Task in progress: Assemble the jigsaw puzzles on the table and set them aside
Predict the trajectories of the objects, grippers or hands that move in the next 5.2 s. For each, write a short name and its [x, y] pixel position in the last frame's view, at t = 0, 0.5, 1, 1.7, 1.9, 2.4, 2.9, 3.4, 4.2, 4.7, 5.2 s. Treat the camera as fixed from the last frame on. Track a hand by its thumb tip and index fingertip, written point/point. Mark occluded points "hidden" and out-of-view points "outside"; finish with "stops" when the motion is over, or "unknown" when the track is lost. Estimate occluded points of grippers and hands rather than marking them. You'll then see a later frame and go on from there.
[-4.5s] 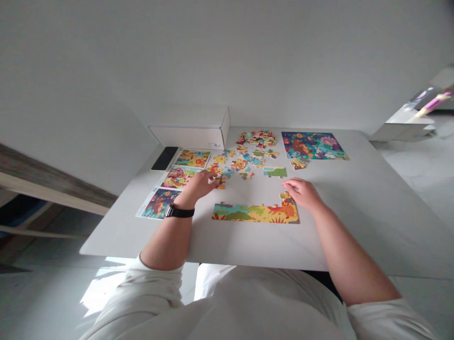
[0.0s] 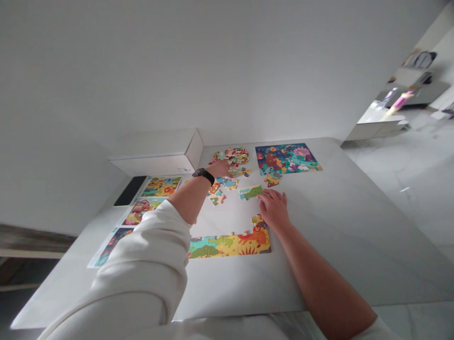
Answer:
yellow puzzle piece with brown branches: [272, 182] [272, 182] [272, 182] [272, 182] [272, 182] [272, 182] [272, 182] [272, 191] [278, 195] [279, 202] [259, 205]
green and yellow puzzle piece: [233, 172] [218, 171] [186, 188] hidden hidden hidden hidden hidden [190, 189] stops
left hand: [232, 178]/[229, 170] [220, 173]/[215, 168] [193, 188]/[189, 183] [209, 192]/[209, 184] [208, 190]/[210, 182] [199, 186]/[203, 179] [219, 193]/[222, 183] [258, 189]/[267, 187] [236, 209]/[239, 194] [249, 234]/[257, 222] [250, 236]/[258, 227]
right hand: [262, 202]/[256, 197] [261, 204]/[256, 198] [261, 204]/[256, 199] [261, 205]/[256, 199] [261, 205]/[256, 199] [260, 205]/[255, 199] [263, 201]/[260, 192] [278, 199]/[271, 194] [280, 198]/[280, 193] [280, 203]/[281, 199] [260, 207]/[266, 204]

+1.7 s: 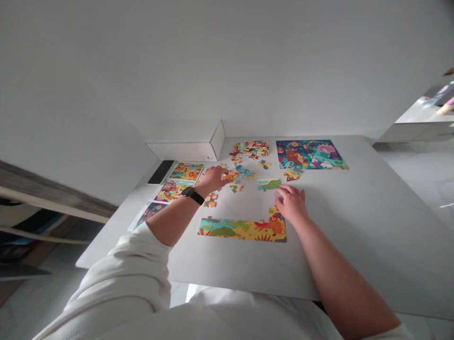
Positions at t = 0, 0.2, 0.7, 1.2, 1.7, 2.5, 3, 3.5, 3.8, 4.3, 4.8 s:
yellow puzzle piece with brown branches: [292, 177] [292, 177] [292, 177] [292, 177] [291, 185] [296, 190] [297, 196] [277, 196] [277, 196] [277, 197] [276, 200]
left hand: [228, 180]/[228, 172] [227, 178]/[229, 171] [219, 173]/[224, 167] [238, 182]/[241, 173] [276, 182]/[286, 180] [254, 197]/[258, 184] [264, 222]/[274, 212] [265, 224]/[274, 217] [267, 226]/[275, 216] stops
right hand: [278, 197]/[274, 191] [278, 197]/[273, 191] [277, 197]/[272, 191] [280, 194]/[278, 185] [297, 193]/[288, 188] [298, 193]/[298, 188] [298, 198]/[299, 193] [278, 198]/[284, 197] [279, 201]/[283, 199] [279, 202]/[281, 200] [285, 193]/[279, 186]

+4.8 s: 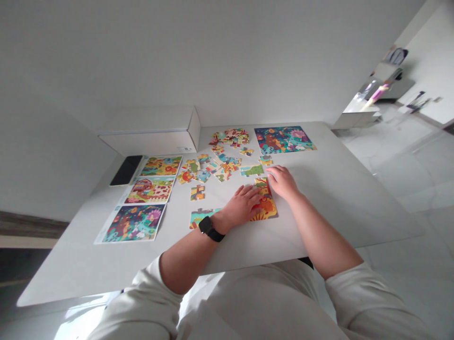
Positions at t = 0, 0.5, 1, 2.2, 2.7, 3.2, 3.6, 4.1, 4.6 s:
left hand: [260, 209]/[264, 198] [261, 209]/[265, 198] [261, 210]/[265, 198] [260, 210]/[265, 198] [260, 210]/[265, 198] [255, 196]/[258, 184] [249, 187]/[247, 179] [245, 190]/[245, 182] [246, 183]/[247, 176]
right hand: [269, 175]/[263, 171] [269, 179]/[257, 176] [267, 169]/[261, 165] [264, 174]/[259, 168] [266, 175]/[260, 176] [266, 176]/[257, 178] stops

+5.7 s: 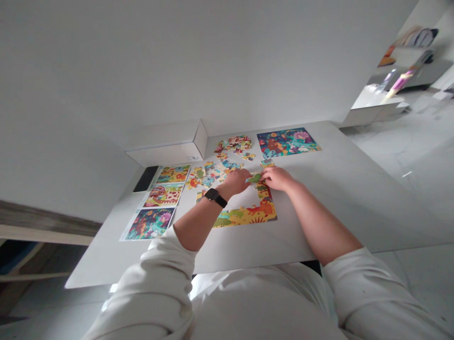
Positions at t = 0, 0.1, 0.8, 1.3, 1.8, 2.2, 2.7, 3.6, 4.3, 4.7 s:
partly assembled yellow jungle puzzle: [235, 217] [235, 217] [235, 217] [235, 217] [235, 217] [235, 217] [236, 217] [246, 219] stops
left hand: [249, 183]/[252, 178] [249, 184]/[252, 178] [204, 201]/[203, 196] [204, 190]/[207, 185] [224, 192]/[227, 190] [224, 193]/[226, 191] [228, 224]/[235, 208] [241, 225]/[247, 213] [231, 197]/[233, 187] [235, 194]/[236, 182]
right hand: [266, 179]/[259, 182] [266, 179]/[258, 182] [265, 179]/[259, 182] [265, 180]/[260, 181] [265, 179]/[261, 182] [264, 180]/[260, 181] [261, 195]/[254, 182] [269, 200]/[262, 185] [263, 186]/[261, 181] [263, 183]/[262, 180]

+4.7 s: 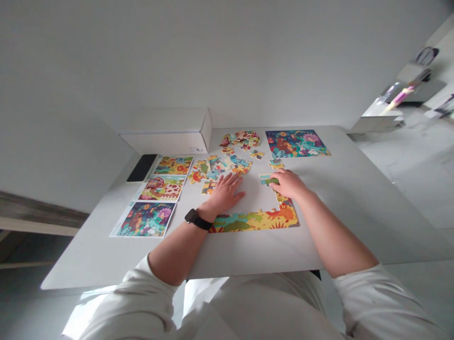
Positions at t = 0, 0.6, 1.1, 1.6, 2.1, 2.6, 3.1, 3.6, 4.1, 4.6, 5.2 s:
blue and cream puzzle piece: hidden [223, 162] [223, 162] [227, 161] [229, 160] [244, 173] [254, 180] [258, 178] stops
left hand: [241, 193]/[242, 181] [238, 194]/[240, 186] [236, 192]/[238, 182] [227, 162]/[222, 155] [230, 166]/[225, 157] [242, 167]/[239, 156] [247, 173]/[246, 166] [253, 185]/[255, 177] [247, 185]/[254, 180] [250, 185]/[257, 184] [247, 188]/[258, 184]
right hand: [270, 184]/[269, 180] [274, 179]/[271, 175] [280, 173]/[277, 168] [284, 165]/[280, 162] [285, 166]/[281, 159] [279, 166]/[275, 162] [258, 182]/[260, 177] [260, 179]/[262, 175] [269, 176]/[267, 174] [268, 178]/[264, 176] [266, 181]/[258, 180]

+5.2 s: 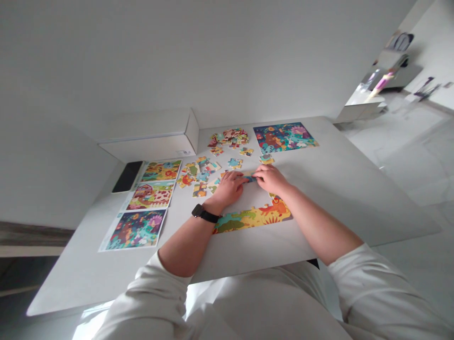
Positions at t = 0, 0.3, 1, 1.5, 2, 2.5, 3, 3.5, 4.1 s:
left hand: [239, 186]/[250, 181] [241, 182]/[246, 172] [188, 181]/[193, 174] [179, 184]/[183, 174] [205, 187]/[208, 182] [214, 194]/[214, 186] [224, 193]/[227, 182] [227, 195]/[229, 183] [226, 191]/[226, 178]

